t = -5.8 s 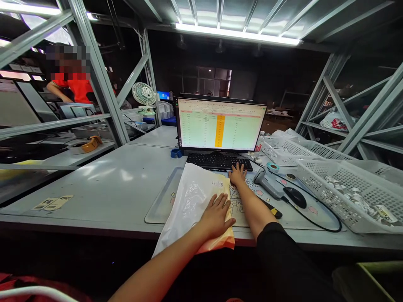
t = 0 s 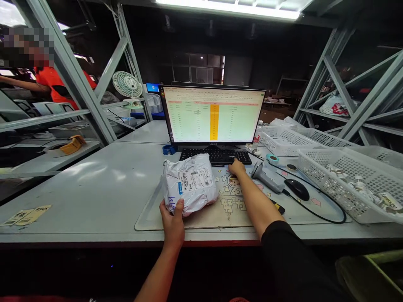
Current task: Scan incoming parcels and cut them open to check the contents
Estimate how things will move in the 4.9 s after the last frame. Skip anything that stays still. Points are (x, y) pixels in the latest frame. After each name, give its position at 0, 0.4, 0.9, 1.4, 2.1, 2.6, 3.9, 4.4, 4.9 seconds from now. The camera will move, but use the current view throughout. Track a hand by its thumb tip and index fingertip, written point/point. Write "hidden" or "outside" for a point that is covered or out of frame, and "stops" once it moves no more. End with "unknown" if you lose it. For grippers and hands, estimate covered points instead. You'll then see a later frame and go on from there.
small white plastic parcel: (190, 184) (189, 183) (184, 190) (199, 188) (202, 190) (206, 192) (200, 283) hidden hidden
black and yellow utility knife: (277, 206) (266, 202) (258, 199) (232, 185) (220, 191) (252, 193) (264, 202) stops
pale blue product box: hidden hidden hidden hidden hidden hidden hidden (194, 193) (215, 202)
left hand: (180, 197)/(171, 195) (180, 199)/(168, 193) (161, 201)/(158, 186) (186, 209)/(172, 179) (184, 211)/(178, 181) (202, 189)/(204, 187) outside/(197, 260) (169, 199)/(166, 178) (201, 220)/(205, 206)
right hand: (228, 165)/(233, 163) (226, 168)/(232, 157) (262, 197)/(262, 188) (237, 177)/(230, 170) (227, 186)/(223, 190) (244, 187)/(240, 181) (200, 277)/(205, 268) unknown

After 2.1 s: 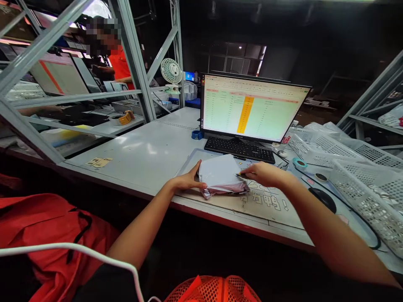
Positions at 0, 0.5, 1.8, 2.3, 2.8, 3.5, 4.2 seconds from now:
small white plastic parcel: (222, 174) (226, 176) (214, 242) hidden hidden hidden hidden
grey barcode scanner: (290, 179) (290, 179) (290, 179) (290, 179) (290, 179) (277, 164) (277, 162)
black and yellow utility knife: (244, 175) (272, 186) (282, 200) stops
pale blue product box: hidden hidden hidden (218, 173) (235, 186) (233, 191) (225, 180)
left hand: (205, 187)/(203, 162) (223, 172)/(225, 172) (203, 269)/(212, 226) (199, 171)/(196, 156) (219, 198)/(226, 187) (216, 204)/(222, 194) (212, 192)/(205, 177)
right hand: (247, 176)/(242, 179) (264, 182)/(260, 175) (216, 236)/(219, 233) unknown

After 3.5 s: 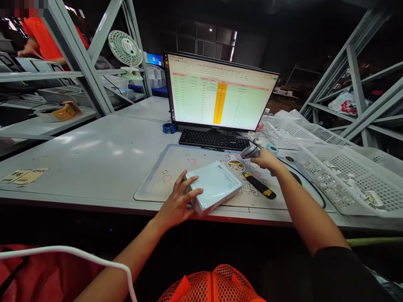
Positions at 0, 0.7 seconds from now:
pale blue product box: (213, 186) (203, 175)
left hand: (196, 202)/(201, 191) (190, 191)/(180, 176)

